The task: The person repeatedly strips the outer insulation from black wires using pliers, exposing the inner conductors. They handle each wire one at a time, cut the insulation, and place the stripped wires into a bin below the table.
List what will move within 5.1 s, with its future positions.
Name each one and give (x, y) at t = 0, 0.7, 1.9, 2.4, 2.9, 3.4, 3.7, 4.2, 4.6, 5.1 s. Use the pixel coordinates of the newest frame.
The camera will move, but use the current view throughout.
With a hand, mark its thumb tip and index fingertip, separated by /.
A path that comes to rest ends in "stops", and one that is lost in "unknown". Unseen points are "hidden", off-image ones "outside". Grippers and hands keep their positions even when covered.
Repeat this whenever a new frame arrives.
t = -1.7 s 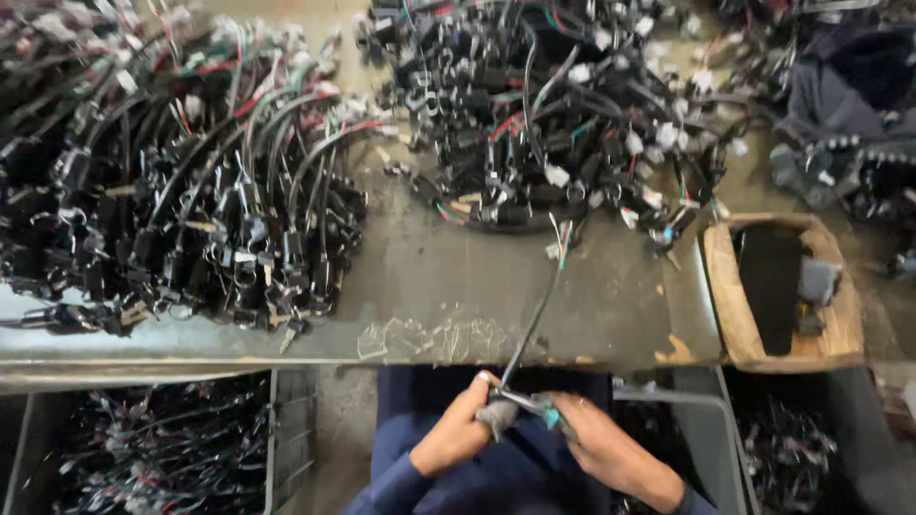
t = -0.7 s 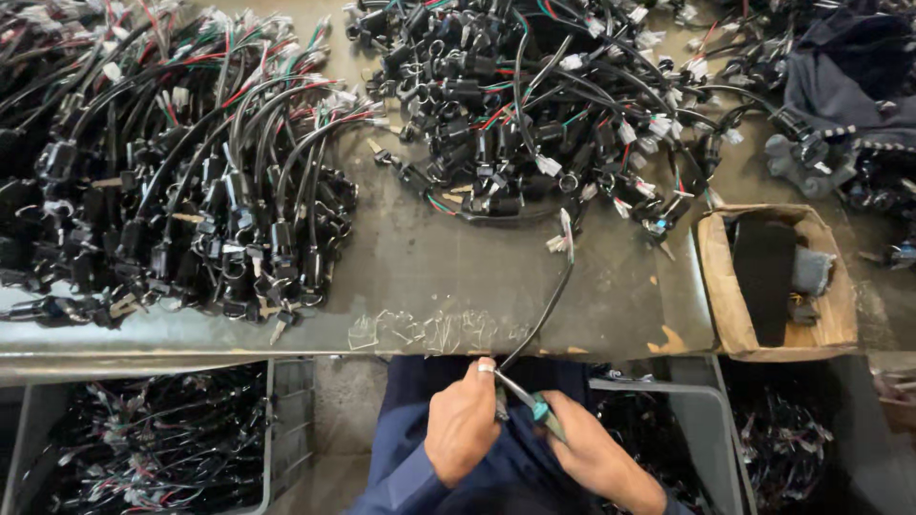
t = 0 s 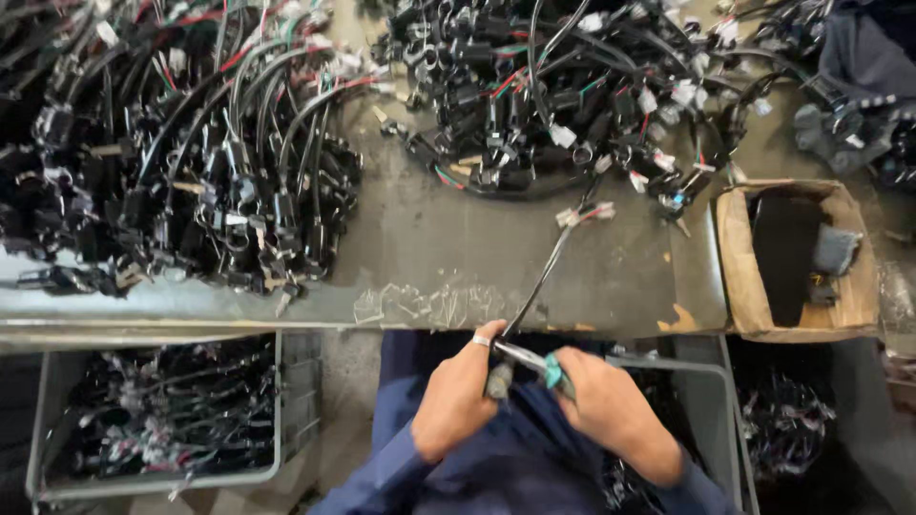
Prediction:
teal-handled pliers: (548, 368) (563, 255) (591, 219) stops
black key switch with cable: (528, 303) hidden (342, 85) stops
black key switch with cable: (449, 176) hidden (611, 372) (605, 350) (621, 367) (611, 379) (611, 373) (601, 386) (609, 350) (548, 304)
left hand: (505, 372)/(506, 326) (438, 165)/(464, 130) (555, 396)/(557, 381) (546, 381)/(543, 370) (543, 385)/(553, 350) (543, 395)/(552, 361) (545, 395)/(553, 361) (525, 411)/(555, 376) (546, 380)/(566, 342) (513, 338)/(519, 318)
right hand: (549, 377)/(552, 355) (576, 280)/(584, 236) (821, 298)/(759, 313) (578, 360)/(566, 351) (589, 371)/(587, 362) (570, 379)/(569, 371) (561, 377)/(568, 359) (553, 390)/(559, 389) (558, 354)/(566, 352) (524, 381)/(522, 345)

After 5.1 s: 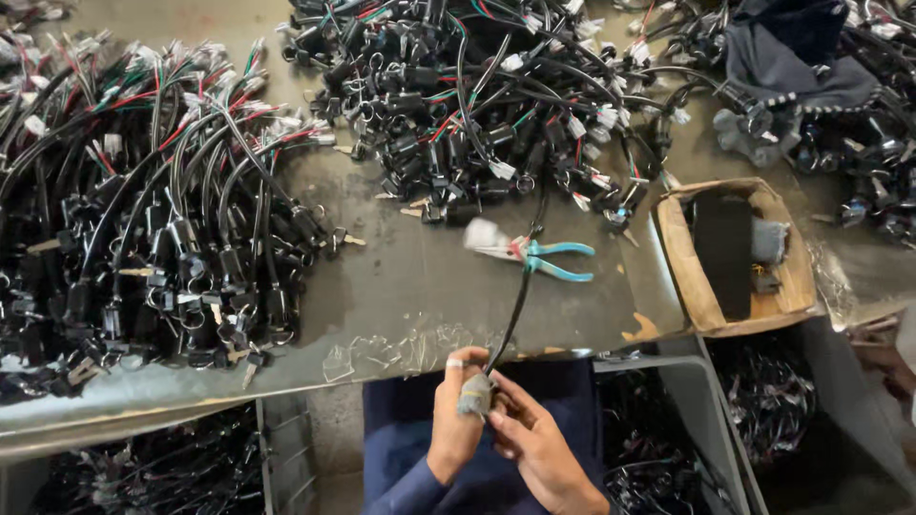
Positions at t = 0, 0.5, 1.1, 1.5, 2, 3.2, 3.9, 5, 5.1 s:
teal-handled pliers: (531, 255) (531, 255) (531, 255) (530, 271) (515, 394) (530, 409) (517, 429) (499, 432) (495, 434)
black key switch with cable: (505, 340) (536, 348) (534, 326) (499, 329) (518, 322) (515, 343) (510, 354) (497, 357) (497, 357)
left hand: (484, 378)/(485, 357) (520, 410)/(516, 370) (510, 391)/(499, 364) (464, 382)/(458, 375) (484, 374)/(481, 333) (500, 416)/(492, 404) (471, 419)/(465, 396) (461, 444)/(448, 380) (457, 440)/(445, 382)
right hand: (504, 418)/(496, 382) (518, 424)/(505, 397) (507, 382)/(502, 362) (541, 305)/(560, 279) (526, 433)/(514, 381) (561, 432)/(531, 394) (532, 444)/(533, 432) (515, 467)/(499, 426) (514, 471)/(498, 430)

